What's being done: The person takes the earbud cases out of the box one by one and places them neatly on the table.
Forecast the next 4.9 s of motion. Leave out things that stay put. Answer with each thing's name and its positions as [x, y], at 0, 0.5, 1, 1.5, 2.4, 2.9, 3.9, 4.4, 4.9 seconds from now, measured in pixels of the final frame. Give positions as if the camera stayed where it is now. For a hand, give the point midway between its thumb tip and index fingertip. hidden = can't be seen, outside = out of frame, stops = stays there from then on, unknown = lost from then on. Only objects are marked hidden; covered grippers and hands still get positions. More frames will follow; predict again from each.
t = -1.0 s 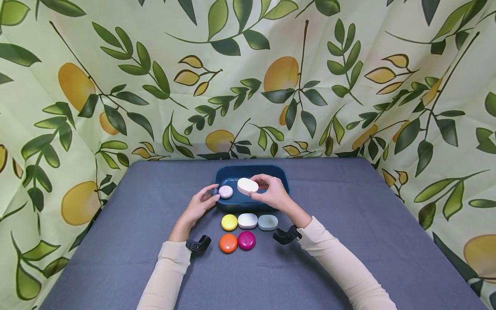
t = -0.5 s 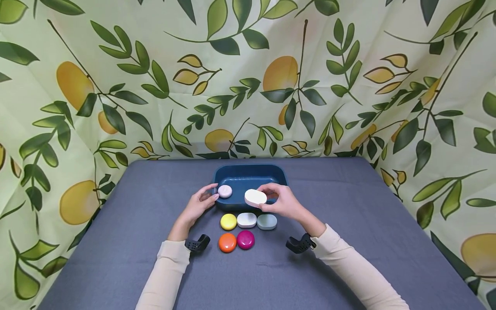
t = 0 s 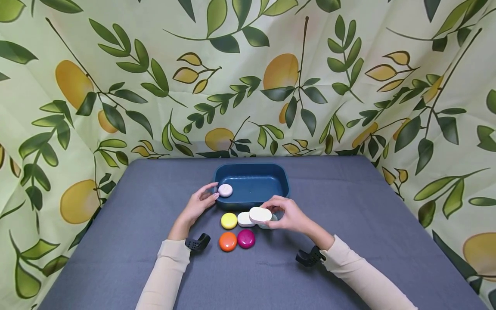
white oval earbud case: [260, 215] [264, 233] stops
right hand: [265, 218] [269, 236] [272, 239] [274, 239] [249, 208] [235, 187] [224, 187] stops

